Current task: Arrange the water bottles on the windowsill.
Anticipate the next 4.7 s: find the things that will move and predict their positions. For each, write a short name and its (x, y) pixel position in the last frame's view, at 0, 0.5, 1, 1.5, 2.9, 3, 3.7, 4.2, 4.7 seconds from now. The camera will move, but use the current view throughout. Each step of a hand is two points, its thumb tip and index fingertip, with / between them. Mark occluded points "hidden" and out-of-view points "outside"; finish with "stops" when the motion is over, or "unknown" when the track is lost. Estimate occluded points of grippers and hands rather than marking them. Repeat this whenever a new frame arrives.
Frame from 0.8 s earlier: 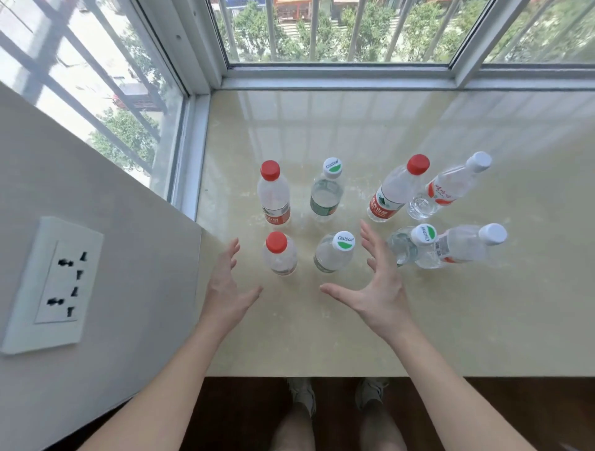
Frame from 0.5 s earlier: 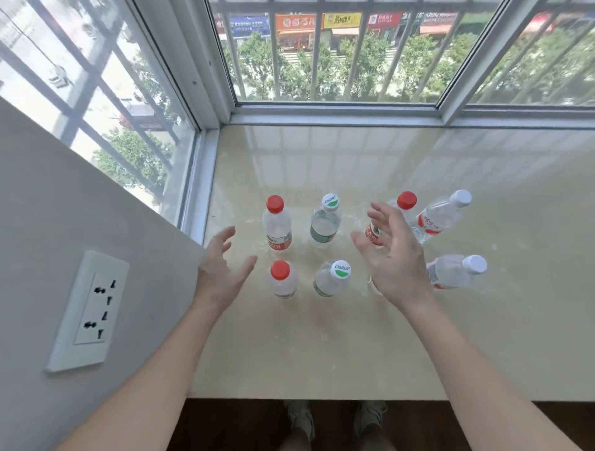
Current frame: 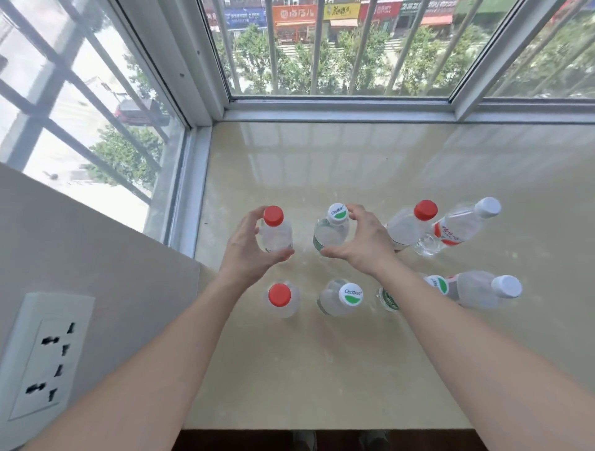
left hand: (292, 252)/(272, 213) (293, 248)/(277, 219) (289, 257)/(262, 215) (268, 223)/(246, 183) (426, 241)/(409, 220) (423, 242)/(409, 217) (418, 244)/(422, 209) (429, 240)/(423, 209) (428, 238)/(418, 208)
right hand: (321, 252)/(343, 208) (322, 246)/(336, 224) (319, 248)/(336, 217) (362, 238)/(389, 190) (448, 239)/(465, 218) (449, 237)/(464, 219) (459, 248)/(464, 218) stops

